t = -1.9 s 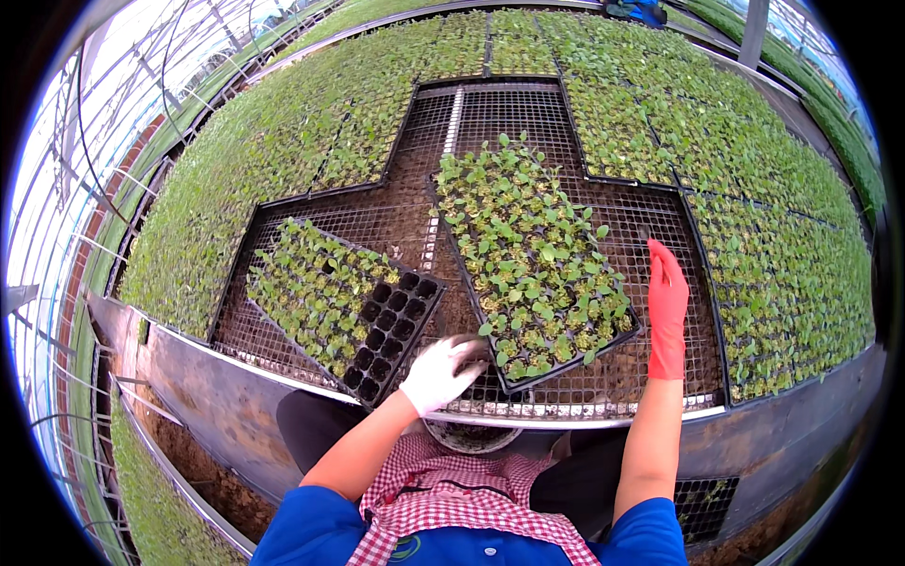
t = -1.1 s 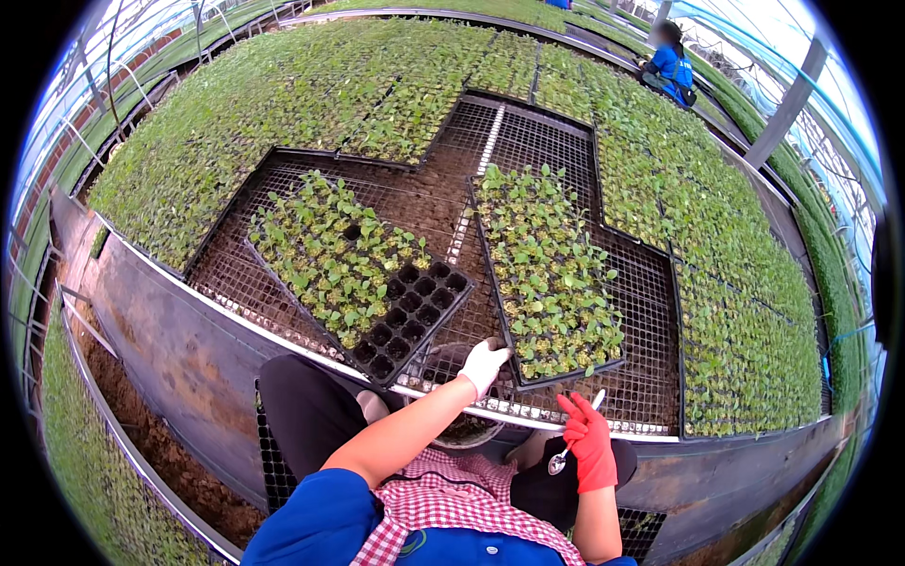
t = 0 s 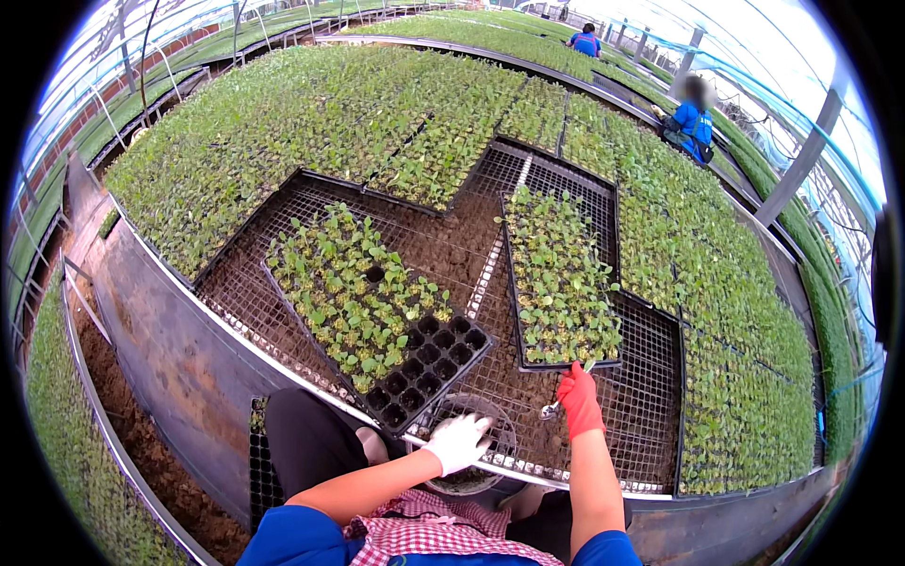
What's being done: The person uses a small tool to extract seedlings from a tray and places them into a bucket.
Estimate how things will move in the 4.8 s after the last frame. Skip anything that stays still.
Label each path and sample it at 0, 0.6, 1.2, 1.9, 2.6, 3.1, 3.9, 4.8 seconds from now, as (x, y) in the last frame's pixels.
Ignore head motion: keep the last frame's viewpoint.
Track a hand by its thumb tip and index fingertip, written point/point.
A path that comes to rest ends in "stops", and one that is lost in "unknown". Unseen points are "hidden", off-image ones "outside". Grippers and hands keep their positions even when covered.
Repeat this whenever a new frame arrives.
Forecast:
black tray full of seedlings: (561, 279) (551, 241) (548, 239) (533, 213) (517, 194) (515, 190) (514, 188) (526, 189)
small metal spoon: (568, 389) (557, 342) (590, 340) (568, 309) (547, 284) (540, 281) (541, 279) (623, 323)
left hand: (489, 442)/(489, 420) (492, 452)/(493, 436) (496, 281)/(500, 285) (475, 247)/(475, 250) (462, 225)/(464, 222) (455, 218)/(455, 220) (458, 226)/(456, 224) (488, 296)/(488, 291)
right hand: (578, 359)/(569, 369) (565, 310)/(554, 320) (600, 317)/(597, 317) (572, 282)/(574, 286) (550, 259)/(552, 261) (544, 255)/(546, 257) (543, 251)/(545, 252) (637, 302)/(626, 302)

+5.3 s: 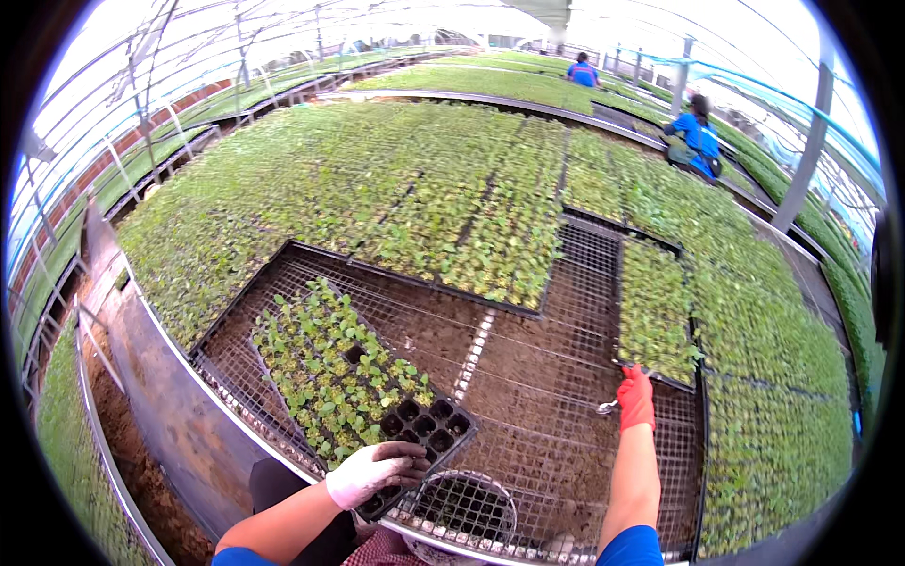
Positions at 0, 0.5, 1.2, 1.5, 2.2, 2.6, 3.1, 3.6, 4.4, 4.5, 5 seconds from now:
black tray full of seedlings: (656, 310) (639, 390) (628, 448) (625, 445) (599, 425) stops
small metal spoon: (625, 395) (586, 500) (644, 522) (690, 503) (625, 532) (639, 506) (647, 509) (647, 508) outside outside (661, 481)
small seedling with soil plug: hidden hidden hidden (603, 522) (603, 522) (603, 522) (603, 522) (605, 521) outside outside hidden
left hand: (404, 461)/(419, 451) (496, 504)/(507, 493) (523, 498)/(525, 487) (531, 492)/(529, 483) (490, 486)/(489, 474) (494, 494)/(495, 483) outside/(463, 553) (452, 556)/(448, 555) outside/(453, 557) outside/(448, 552) (483, 527)/(483, 515)
right hand: (637, 361)/(624, 365) (596, 469)/(587, 472) (694, 508)/(652, 496) (703, 494)/(687, 487) (623, 531)/(623, 526) (635, 502)/(620, 510) (648, 500)/(631, 510) (654, 496)/(635, 506) (530, 565)/outside (490, 564)/outside (670, 475)/(658, 469)

